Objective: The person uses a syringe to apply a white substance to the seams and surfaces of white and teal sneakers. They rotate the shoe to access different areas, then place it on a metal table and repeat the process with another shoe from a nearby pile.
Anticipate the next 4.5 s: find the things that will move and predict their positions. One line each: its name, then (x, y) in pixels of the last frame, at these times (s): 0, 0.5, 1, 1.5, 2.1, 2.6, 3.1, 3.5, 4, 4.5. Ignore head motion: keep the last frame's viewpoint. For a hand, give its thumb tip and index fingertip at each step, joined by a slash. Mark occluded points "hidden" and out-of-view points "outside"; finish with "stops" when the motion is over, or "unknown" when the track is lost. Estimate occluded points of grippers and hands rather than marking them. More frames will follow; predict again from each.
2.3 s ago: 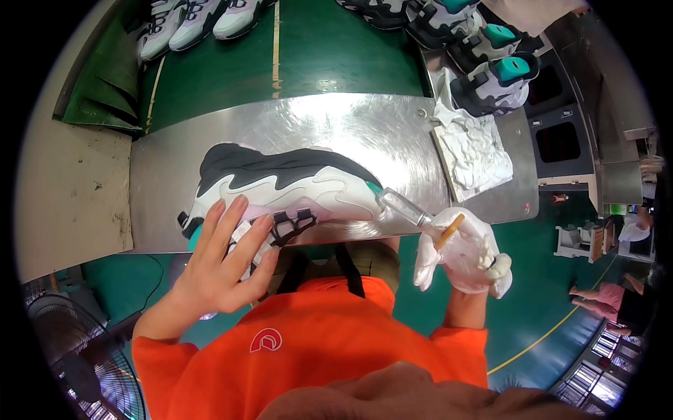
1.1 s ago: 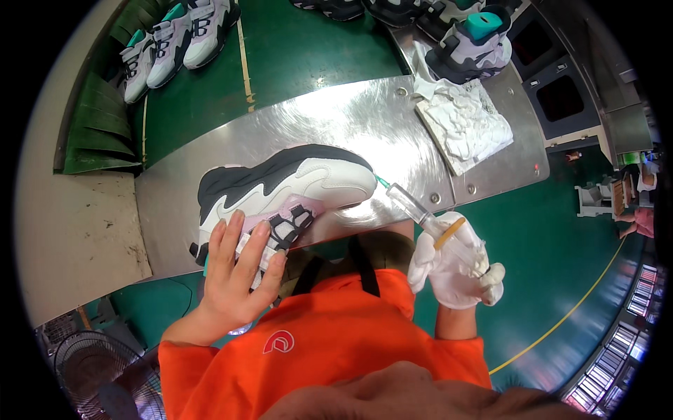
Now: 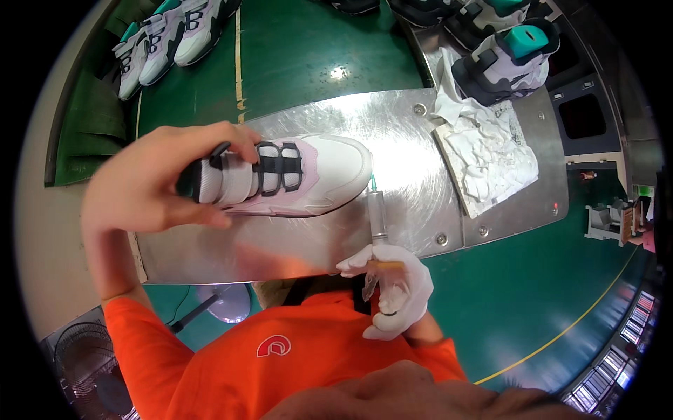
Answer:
clear syringe with teal tip: (377, 213) (375, 217) (355, 242) (150, 154) (227, 142) (260, 168) (297, 169) (439, 154) (462, 166) (462, 155)
white, lilac and black sneaker: (276, 176) (269, 176) (225, 211) (212, 191) (231, 184) (234, 179) (237, 173) (220, 38) (220, 22) (220, 22)
white, lilac and black sneaker: (352, 5) (352, 5) (352, 5) (352, 5) (352, 5) (352, 5) (352, 5) (352, 5) (352, 5) outside
left hand: (214, 231)/(240, 164) (353, 166)/(359, 154) (211, 193)/(259, 105) (119, 142)/(146, 98) (147, 123)/(174, 115) (152, 122)/(175, 117) (159, 119)/(181, 114) (157, 59)/(168, 64) outside (303, 5)/outside
right hand: (363, 334)/(367, 252) (367, 330)/(371, 250) (483, 418)/(391, 285) (284, 361)/(211, 145) (334, 210)/(254, 142) (375, 248)/(291, 172) (429, 239)/(332, 166) (398, 235)/(455, 162) (391, 228)/(445, 172) (405, 220)/(449, 164)

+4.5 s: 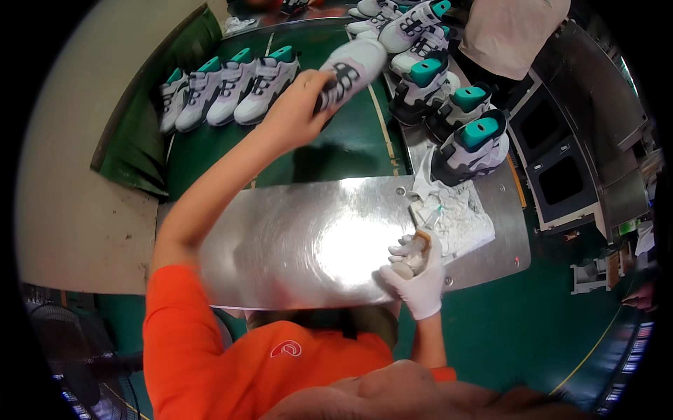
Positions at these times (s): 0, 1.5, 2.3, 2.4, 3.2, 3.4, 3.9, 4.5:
clear syringe with teal tip: (429, 225) (320, 242) (323, 247) (332, 249) (374, 271) (381, 273) (387, 286) (391, 302)
white, lilac and black sneaker: (345, 78) (283, 258) (285, 257) (284, 258) (289, 264) (292, 268) (295, 283) (296, 282)
left hand: (329, 108)/(329, 78) (266, 311)/(267, 305) (264, 309)/(273, 305) (261, 304)/(274, 300) (263, 299)/(273, 282) (263, 306)/(275, 289) (274, 328)/(280, 309) (279, 327)/(280, 310)
right hand: (385, 272)/(419, 232) (416, 310)/(343, 246) (432, 299)/(355, 243) (432, 295)/(366, 246) (461, 323)/(396, 275) (468, 324)/(401, 282) (462, 345)/(407, 292) (443, 369)/(408, 308)

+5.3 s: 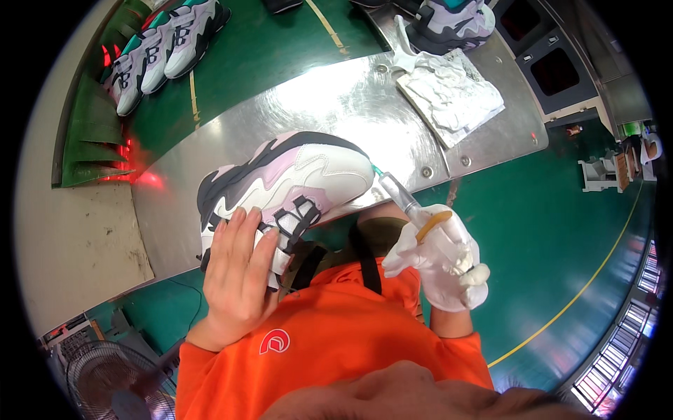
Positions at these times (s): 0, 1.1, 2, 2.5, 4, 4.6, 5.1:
clear syringe with teal tip: (401, 195) (372, 196) (195, 85) (204, 90) (435, 103) (435, 104) (431, 134)
white, lilac and black sneaker: (282, 194) (280, 142) (210, 153) (217, 146) (197, 5) (208, 15) (208, 15)
white, lilac and black sneaker: (284, 5) (284, 5) (284, 5) (284, 5) (284, 5) outside (259, 168)
left hand: (273, 258)/(268, 229) (304, 119)/(329, 88) (151, 103)/(191, 53) (149, 98)/(174, 76) (208, 8)/(191, 11) outside (235, 232)/(239, 223)
right hand: (469, 292)/(413, 207) (373, 295)/(368, 231) (396, 252)/(246, 96) (294, 116)/(235, 87) (390, 184)/(425, 119) (386, 159)/(421, 114) (429, 196)/(431, 138)

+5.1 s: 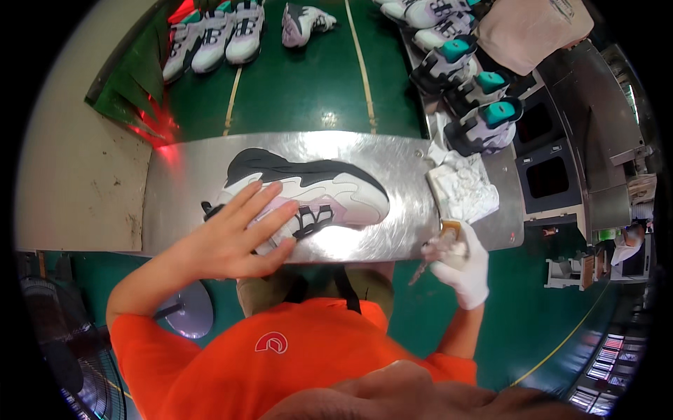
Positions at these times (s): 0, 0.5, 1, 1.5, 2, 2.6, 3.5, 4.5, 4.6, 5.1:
clear syringe with teal tip: (446, 218) (377, 209) (397, 209) (407, 218) (408, 225) (406, 224) (379, 206) (377, 133) (354, 126) (306, 135)
white, lilac and black sneaker: (300, 195) (293, 206) (294, 211) (294, 212) (295, 209) (299, 204) (311, 163) (297, 174) (289, 168) (262, 169)
left hand: (268, 243)/(285, 237) (263, 254)/(273, 255) (270, 260)/(280, 256) (272, 260)/(284, 254) (274, 262)/(288, 252) (271, 254)/(291, 245) (268, 184)/(299, 140) (287, 99)/(307, 77) (260, 89)/(285, 74) (212, 92)/(238, 95)
right hand: (433, 263)/(443, 221) (467, 277)/(399, 216) (476, 265)/(415, 221) (473, 285)/(424, 232) (471, 304)/(422, 240) (431, 320)/(414, 240) (367, 296)/(373, 226) (469, 280)/(390, 159) (451, 253)/(371, 150) (376, 193)/(318, 150)

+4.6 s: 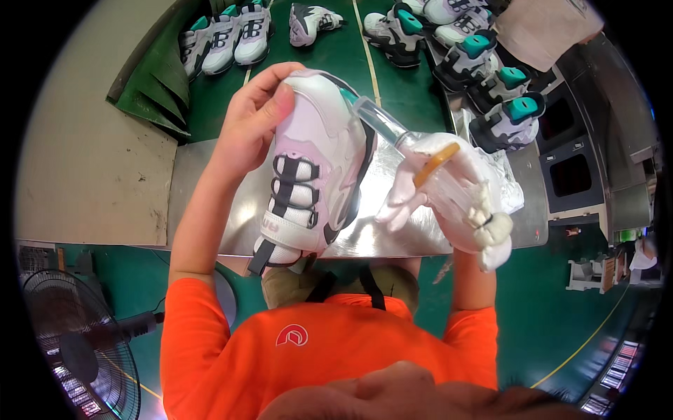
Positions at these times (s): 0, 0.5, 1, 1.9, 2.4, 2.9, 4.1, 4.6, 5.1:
clear syringe with teal tip: (382, 123) (332, 133) (341, 159) (537, 51) (603, 129) (542, 155) (482, 200) (482, 194) (481, 188)
white, lilac and black sneaker: (316, 166) (284, 160) (283, 164) (396, 256) (396, 241) (354, 183) (330, 34) (292, 38) (292, 38)
left hand: (285, 88)/(308, 73) (234, 92)/(261, 94) (236, 98)/(265, 104) (462, 194)/(447, 114) (456, 196)/(458, 118) (405, 127)/(396, 84) (375, 58)/(376, 45) (376, 14)/(352, 3) (373, 69)/(389, 45)
right hand: (479, 250)/(399, 147) (404, 190)/(345, 147) (416, 215)/(358, 172) (444, 85)/(521, 40) (516, 140)/(575, 110) (473, 183)/(528, 151) (431, 228)/(473, 204) (423, 226)/(463, 201) (431, 224)/(467, 196)

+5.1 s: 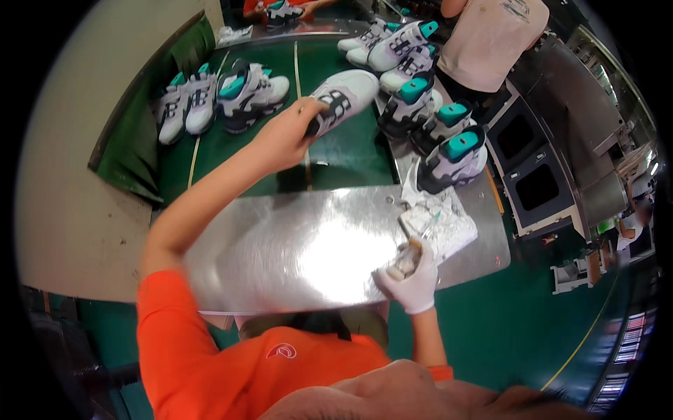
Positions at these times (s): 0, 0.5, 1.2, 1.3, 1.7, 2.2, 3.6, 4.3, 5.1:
clear syringe with teal tip: (427, 229) (418, 248) (395, 232) (358, 244) (318, 246) (317, 248) (367, 274) (384, 281) (392, 295)
white, lilac and black sneaker: (336, 103) (287, 270) (284, 266) (284, 263) (279, 261) (280, 262) (288, 265) (299, 276) (299, 282)
left hand: (309, 135)/(322, 109) (250, 316)/(267, 312) (270, 301)/(275, 299) (272, 301)/(275, 300) (272, 299)/(274, 297) (273, 302)/(274, 298) (264, 299)/(273, 289) (271, 308)/(279, 299) (286, 322)/(294, 310)
right hand: (382, 271)/(413, 240) (401, 294)/(424, 254) (401, 281)/(403, 248) (399, 291)/(378, 250) (397, 298)/(340, 252) (392, 296)/(345, 252) (442, 320)/(388, 276) (460, 329)/(400, 289) (446, 350)/(408, 302)

